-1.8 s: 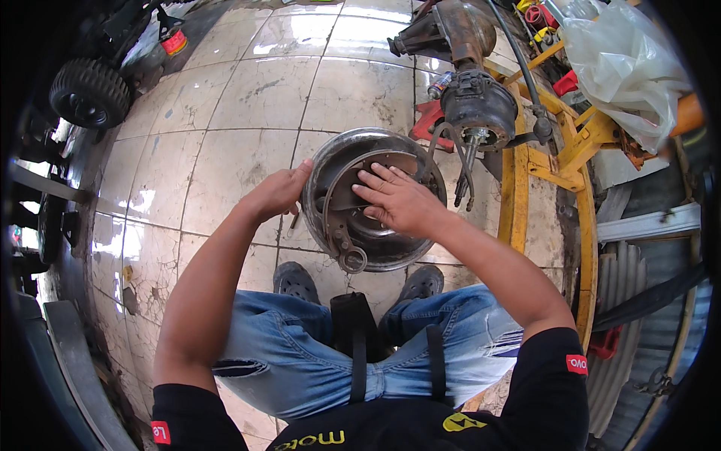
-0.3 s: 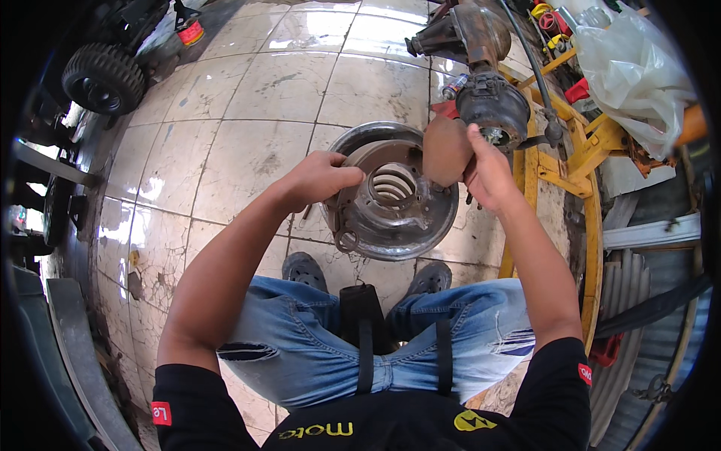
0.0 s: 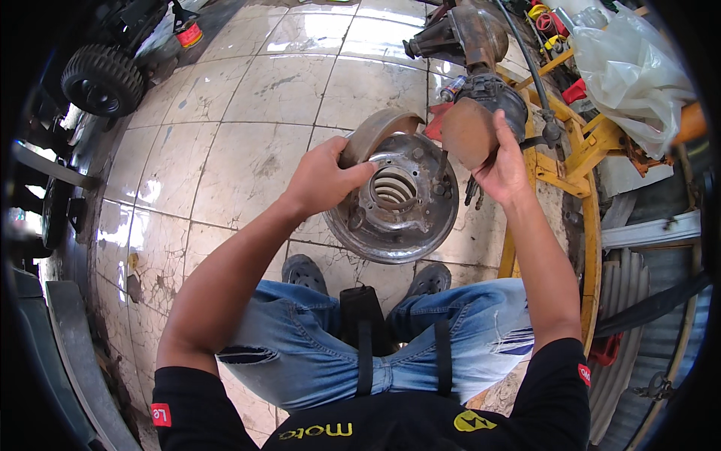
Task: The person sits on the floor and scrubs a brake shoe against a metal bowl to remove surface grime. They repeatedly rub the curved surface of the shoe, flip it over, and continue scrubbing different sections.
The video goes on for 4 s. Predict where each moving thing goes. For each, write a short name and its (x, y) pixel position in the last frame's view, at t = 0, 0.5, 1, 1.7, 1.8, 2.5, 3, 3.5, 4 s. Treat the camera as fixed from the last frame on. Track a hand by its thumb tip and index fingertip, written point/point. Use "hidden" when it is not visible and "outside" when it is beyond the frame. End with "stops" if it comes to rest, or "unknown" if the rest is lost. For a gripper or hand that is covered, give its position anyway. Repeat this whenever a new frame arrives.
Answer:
curved metal brake shoe: (366, 135) (393, 158) (375, 178) (383, 169) (377, 177) (367, 177) (366, 177) (368, 178) (380, 172)
brown sandpaper piece: (469, 134) (468, 128) (399, 148) (407, 135) (397, 146) (383, 151) (381, 149) (387, 148) (401, 133)
left hand: (371, 167)/(357, 159) (393, 194)/(371, 164) (378, 209)/(367, 189) (380, 207)/(374, 191) (382, 211)/(375, 193) (375, 207)/(376, 194) (369, 209)/(368, 198) (367, 207)/(369, 196) (377, 208)/(375, 197)
right hand: (495, 112)/(471, 112) (467, 132)/(462, 120) (384, 196)/(379, 149) (404, 150)/(409, 123) (390, 178)/(395, 136) (385, 176)/(391, 132) (385, 181)/(380, 144) (380, 183)/(376, 147) (400, 153)/(400, 128)

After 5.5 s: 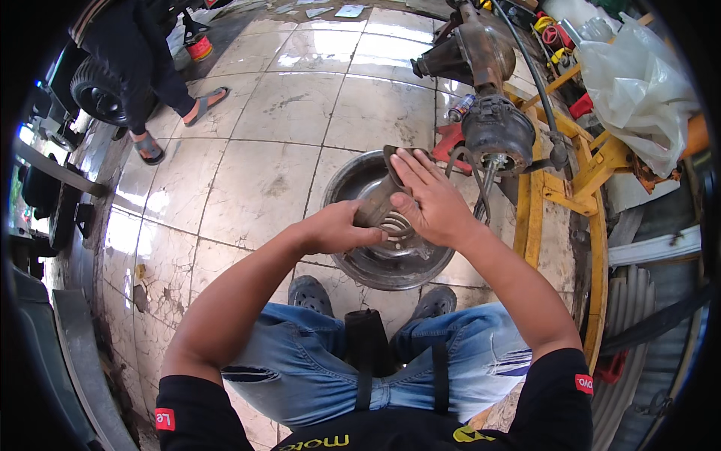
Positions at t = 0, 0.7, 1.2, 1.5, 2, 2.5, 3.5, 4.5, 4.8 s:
curved metal brake shoe: (375, 204) (371, 204) (367, 216) (360, 214) (374, 206) (376, 196) (363, 210) (385, 199) (386, 197)
brown sandpaper piece: (397, 167) (400, 162) (380, 191) (374, 186) (405, 172) (406, 157) (380, 185) (410, 156) (417, 155)
left hand: (381, 239)/(371, 226) (364, 247)/(373, 233) (366, 253)/(371, 242) (359, 248)/(366, 234) (367, 251)/(372, 239) stops
right hand: (393, 199)/(399, 159) (382, 209)/(380, 168) (375, 234)/(371, 188) (368, 235)/(367, 184) (388, 211)/(396, 165) (396, 187)/(398, 152) (383, 223)/(385, 175) (394, 199)/(395, 163) (406, 177)/(410, 153)

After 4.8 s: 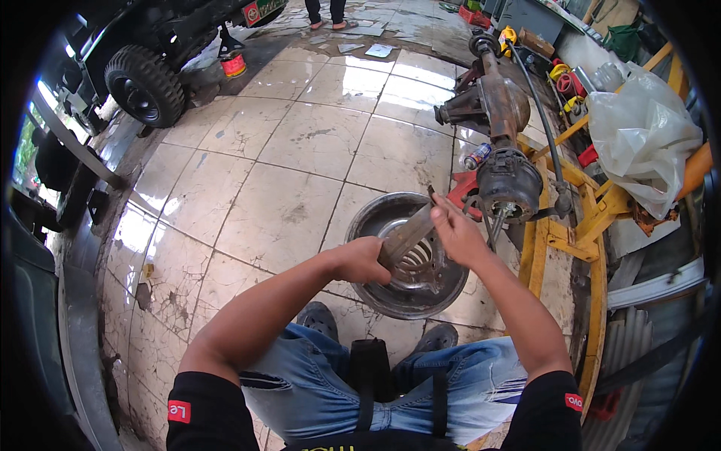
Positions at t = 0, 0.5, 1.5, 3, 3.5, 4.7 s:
curved metal brake shoe: (404, 237) (405, 232) (400, 227) (403, 228) (390, 197) (388, 265)
brown sandpaper piece: (436, 201) (433, 199) (394, 235) (440, 201) (466, 197) (426, 224)
left hand: (382, 279)/(390, 270) (380, 281)/(389, 272) (378, 280)/(389, 270) (384, 274)/(397, 255) (377, 235)/(389, 224) (361, 274)/(397, 274)
right hand: (425, 220)/(429, 198) (423, 218)/(422, 196) (396, 270)/(396, 224) (451, 231)/(439, 195) (471, 214)/(462, 183) (446, 256)/(426, 224)

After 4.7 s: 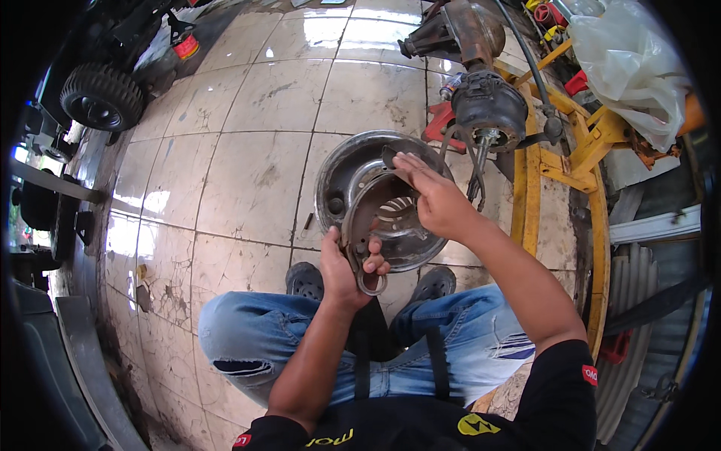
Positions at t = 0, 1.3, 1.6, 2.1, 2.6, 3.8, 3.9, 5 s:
curved metal brake shoe: (360, 212) (375, 215) (381, 219) (387, 222) (374, 231) (382, 231) (385, 226) (377, 215)
brown sandpaper piece: (397, 161) (405, 177) (405, 180) (416, 179) (388, 195) (390, 191) (395, 178) (404, 170)
left hand: (333, 227)/(372, 221) (348, 226)/(384, 235) (353, 228)/(384, 242) (358, 233)/(384, 252) (344, 226)/(384, 244) (367, 235)/(390, 237) (370, 234)/(393, 242) (353, 232)/(382, 230)
right hand: (425, 194)/(396, 160) (420, 209)/(390, 176) (426, 225)/(395, 187) (410, 196)/(401, 179) (395, 235)/(385, 201) (387, 267)/(372, 210) (390, 249)/(381, 198) (420, 194)/(400, 172)

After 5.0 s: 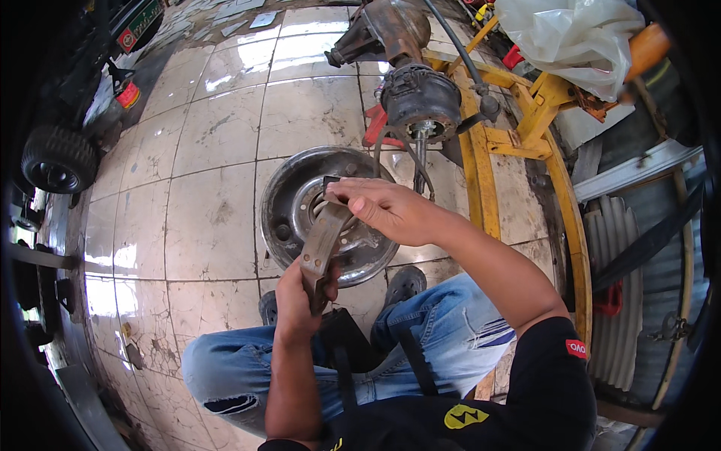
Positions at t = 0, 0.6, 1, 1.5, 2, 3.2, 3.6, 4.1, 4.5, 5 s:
curved metal brake shoe: (323, 235) (315, 228) (320, 218) (306, 229) (316, 222) (321, 237) (316, 226) (306, 241) (300, 219) (296, 208)
brown sandpaper piece: (335, 186) (333, 176) (344, 168) (319, 188) (335, 171) (316, 193) (325, 181) (304, 201) (347, 160) (353, 145)
left hand: (303, 256)/(332, 247) (284, 253)/(317, 262) (287, 253)/(321, 252) (281, 255)/(314, 246) (288, 254)/(318, 251) (297, 253)/(324, 266) (292, 254)/(323, 252) (285, 254)/(318, 248) (283, 250)/(300, 236) (281, 245)/(302, 251)
right hand: (351, 207)/(333, 188) (346, 183)/(323, 172) (346, 156)/(327, 172) (332, 189)/(311, 189) (341, 159)/(329, 174) (319, 225)/(310, 199) (324, 217)/(316, 183) (313, 263)/(300, 219) (360, 173)/(350, 154) (366, 168)/(354, 144)

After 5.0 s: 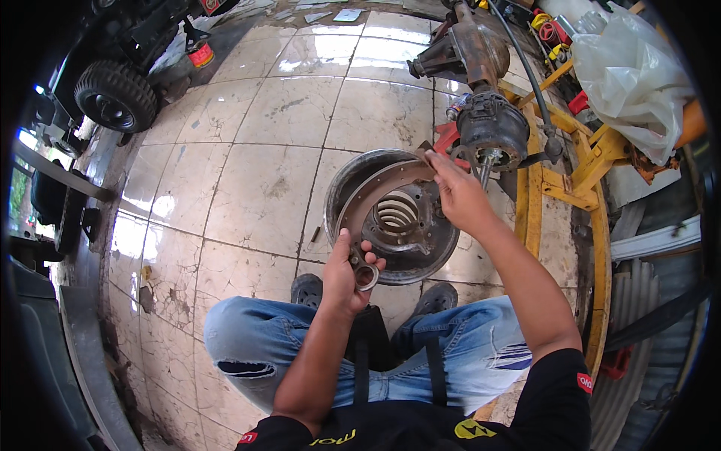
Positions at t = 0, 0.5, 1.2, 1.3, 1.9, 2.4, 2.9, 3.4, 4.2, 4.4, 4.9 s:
curved metal brake shoe: (363, 198) (391, 200) (373, 201) (374, 201) (364, 210) (363, 211) (363, 207) (360, 208) (366, 209) (369, 206) (375, 186)
brown sandpaper piece: (429, 153) (449, 155) (440, 154) (441, 153) (404, 182) (392, 196) (402, 190) (383, 212) (392, 204) (405, 186) (460, 169)
left hand: (340, 229)/(358, 240) (363, 240)/(383, 251) (367, 243)/(376, 248) (366, 244)/(376, 248) (377, 235)/(379, 235) (364, 227)/(377, 229) (351, 231)/(379, 234) (355, 231)/(379, 231) (358, 231)/(381, 230) (357, 239)/(358, 214) (361, 234)/(358, 185)
right hand: (436, 178)/(430, 153) (442, 171)/(442, 148) (447, 166)/(443, 148) (450, 165)/(441, 147) (419, 207)/(394, 185) (421, 212)/(390, 193) (407, 213)/(394, 191) (393, 234)/(375, 224) (398, 219)/(385, 208) (413, 189)/(407, 182) (481, 146)/(469, 157)

